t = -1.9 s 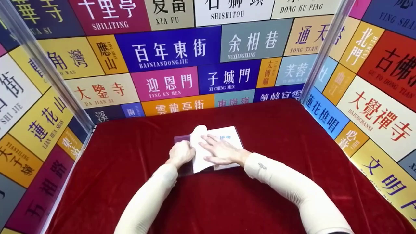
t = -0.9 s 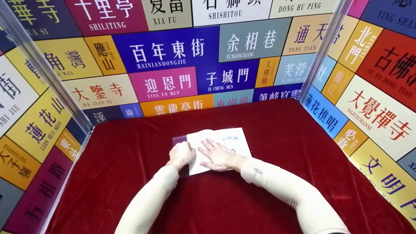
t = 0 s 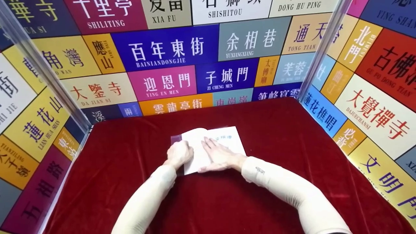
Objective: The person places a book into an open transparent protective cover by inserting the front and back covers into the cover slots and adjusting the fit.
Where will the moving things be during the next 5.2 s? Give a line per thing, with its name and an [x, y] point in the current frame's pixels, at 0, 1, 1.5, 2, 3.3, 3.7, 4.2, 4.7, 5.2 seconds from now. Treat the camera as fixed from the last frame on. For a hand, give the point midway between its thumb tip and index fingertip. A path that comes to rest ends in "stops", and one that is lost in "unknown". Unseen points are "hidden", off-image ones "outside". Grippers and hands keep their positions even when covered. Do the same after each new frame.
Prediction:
white paperback book: [212, 150] [209, 150] [208, 150] [205, 151] [205, 150] [205, 148] [202, 147] [198, 147] [195, 148]
transparent plastic book cover: [178, 150] [174, 142] [174, 142] hidden hidden hidden [224, 157] stops
left hand: [193, 146] [194, 145] [193, 146] [196, 144] [199, 148] [199, 146] [202, 137] [204, 127] [205, 124]
right hand: [204, 152] [194, 156] [200, 156] [195, 158] [227, 144] [229, 131] [222, 124] [213, 124] [206, 128]

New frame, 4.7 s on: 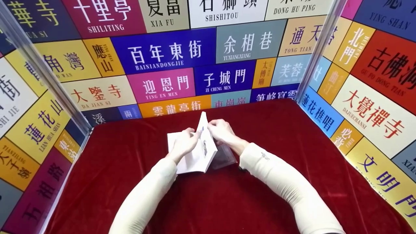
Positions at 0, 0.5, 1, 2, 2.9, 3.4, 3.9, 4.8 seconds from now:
left hand: [202, 128] [203, 126] [202, 127] [204, 129] [204, 129] [203, 130] [201, 130] [190, 139]
right hand: [211, 125] [204, 129] [200, 128] [202, 128] [203, 128] [213, 131] [216, 130] [216, 134]

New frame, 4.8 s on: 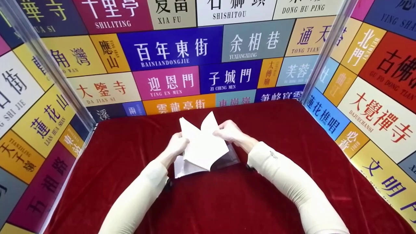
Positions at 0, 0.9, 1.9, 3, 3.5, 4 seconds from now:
white paperback book: [201, 147] [199, 149] [198, 150] [198, 149] [195, 149] [191, 151]
left hand: [194, 137] [185, 146] [180, 153] [216, 134] [223, 133] [218, 135]
right hand: [220, 133] [219, 134] [215, 134] [213, 129] [213, 129] [210, 134]

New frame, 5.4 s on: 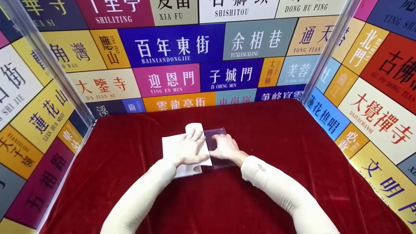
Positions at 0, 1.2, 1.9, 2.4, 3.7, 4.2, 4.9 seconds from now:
right hand: [215, 142] [218, 147] [217, 150] stops

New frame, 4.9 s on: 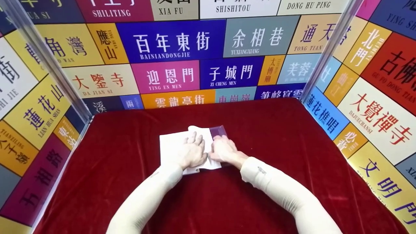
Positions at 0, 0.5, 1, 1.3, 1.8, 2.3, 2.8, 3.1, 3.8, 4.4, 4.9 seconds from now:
transparent plastic book cover: [220, 144] [221, 143] [221, 143] [221, 142] [223, 140] [223, 140] [224, 139] [225, 139] [226, 144] [222, 135] [214, 131]
left hand: [210, 143] [204, 139] [203, 141] [205, 141] [209, 142] [203, 143] [204, 144] [205, 144] [203, 142] [200, 140] [203, 137]
right hand: [218, 151] [218, 150] [217, 150] [217, 150] [217, 150] [217, 150] [217, 151] [218, 147] [229, 133] [222, 134] [216, 131]

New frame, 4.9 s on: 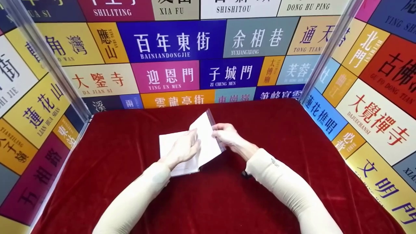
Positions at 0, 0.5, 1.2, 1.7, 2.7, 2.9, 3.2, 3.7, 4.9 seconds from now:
white paperback book: [192, 147] [186, 148] [181, 150] [180, 150] [178, 153] [179, 153] [179, 153] [178, 154] [175, 152]
transparent plastic book cover: [214, 131] [201, 133] [186, 142] [180, 146] [177, 152] [178, 153] [178, 153] [178, 154] [174, 152]
left hand: [202, 137] [199, 123] [190, 129] [177, 135] [167, 135] [168, 141] [170, 145] [185, 150] [194, 143]
right hand: [215, 130] [204, 127] [190, 141] [200, 144] [206, 146] [208, 146] [211, 146] stops

